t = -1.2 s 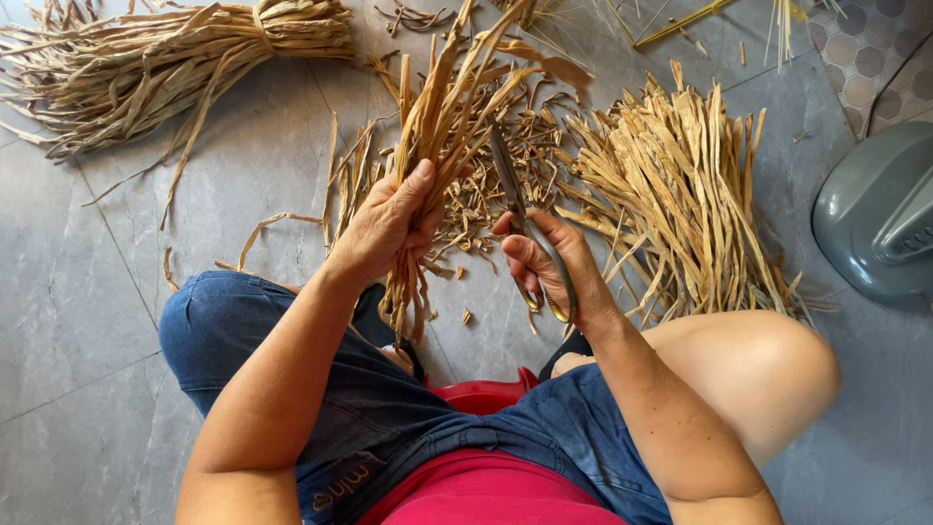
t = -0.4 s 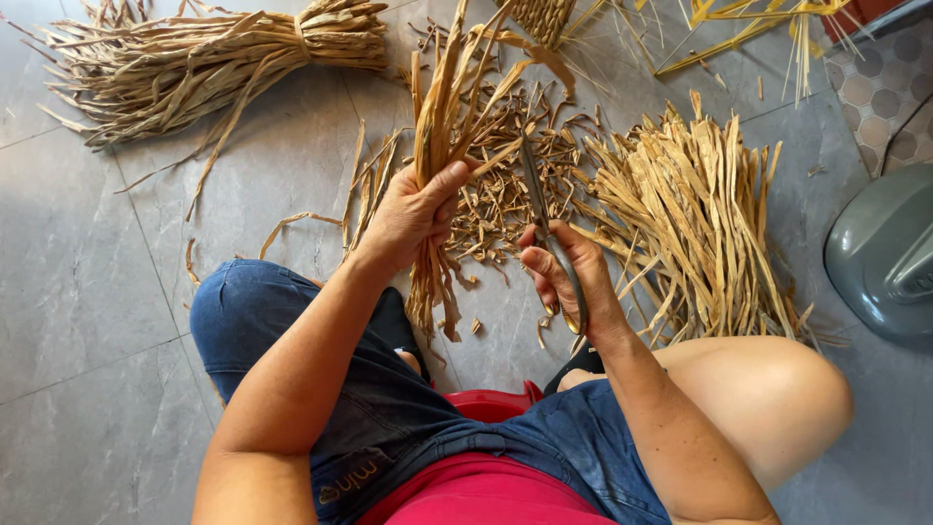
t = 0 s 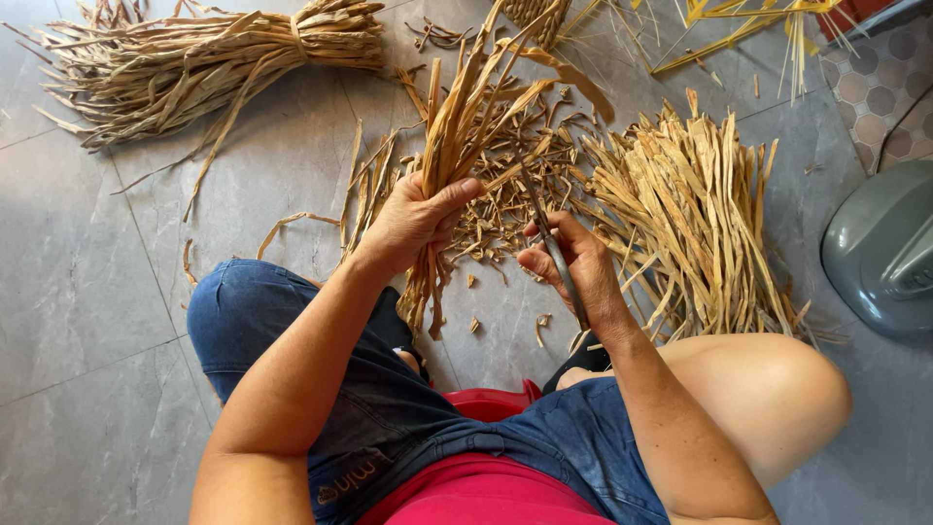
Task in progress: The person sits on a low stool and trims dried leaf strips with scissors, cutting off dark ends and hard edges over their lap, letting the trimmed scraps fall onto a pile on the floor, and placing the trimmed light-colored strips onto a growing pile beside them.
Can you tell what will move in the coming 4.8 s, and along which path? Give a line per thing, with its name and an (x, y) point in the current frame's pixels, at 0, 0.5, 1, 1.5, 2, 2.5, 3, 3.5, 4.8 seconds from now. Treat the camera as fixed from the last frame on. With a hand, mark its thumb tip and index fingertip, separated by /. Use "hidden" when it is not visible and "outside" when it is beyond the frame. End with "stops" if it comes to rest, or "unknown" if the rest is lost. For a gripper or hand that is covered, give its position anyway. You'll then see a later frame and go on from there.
metal scissors: (547, 233) (580, 221) (510, 250) (735, 239) (777, 331) (764, 337) (716, 273) (644, 179) (611, 203)
thick bunch of dried leaf strips: (442, 168) (452, 169) (487, 250) (608, 217) (725, 211) (712, 223) hidden hidden hidden
small bunch of dried leaf strips: hidden hidden hidden hidden hidden hidden (370, 240) (377, 236) (571, 187)
left hand: (470, 185)/(470, 200) (482, 192)/(479, 190) (525, 260)/(529, 249) (571, 216)/(569, 202) (699, 221)/(752, 196) (609, 237)/(633, 211) (365, 248)/(338, 240) (381, 247)/(367, 243) (544, 265)/(546, 271)
right hand: (519, 254)/(528, 234) (536, 241)/(564, 209) (515, 280)/(527, 226) (746, 250)/(755, 235) (755, 324)/(781, 324) (676, 346)/(688, 339) (568, 396)/(560, 393) (627, 216)/(643, 169) (597, 201)/(577, 177)

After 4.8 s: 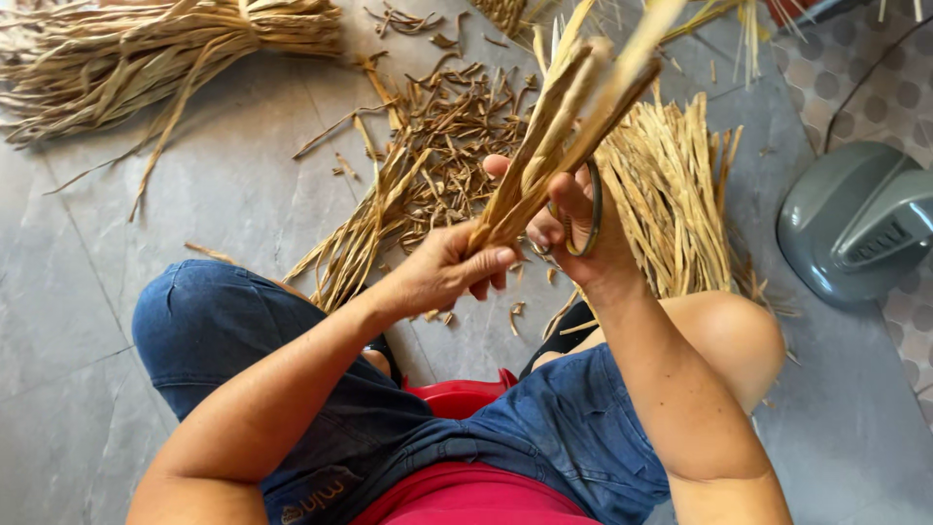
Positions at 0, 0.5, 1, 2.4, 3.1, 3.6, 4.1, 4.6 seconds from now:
metal scissors: (580, 182) (557, 158) (550, 165) (607, 140) (580, 155) (563, 160) (610, 135) (621, 141)
small bunch of dried leaf strips: (539, 168) (514, 174) (491, 188) (520, 219) (512, 214) (503, 209) (521, 203) (541, 215)
left hand: (515, 250)/(517, 256) (486, 182)/(499, 138) (500, 200)/(515, 198) (524, 245)/(537, 253) (518, 237)/(528, 240) (516, 220)/(530, 208) (510, 224)/(527, 207) (526, 252)/(549, 236)
right hand: (566, 180)/(545, 157) (509, 205)/(531, 153) (523, 199)/(540, 153) (569, 171)/(594, 142) (538, 182)/(569, 160) (527, 195)/(552, 162) (563, 170)/(593, 138) (579, 166)/(600, 143)

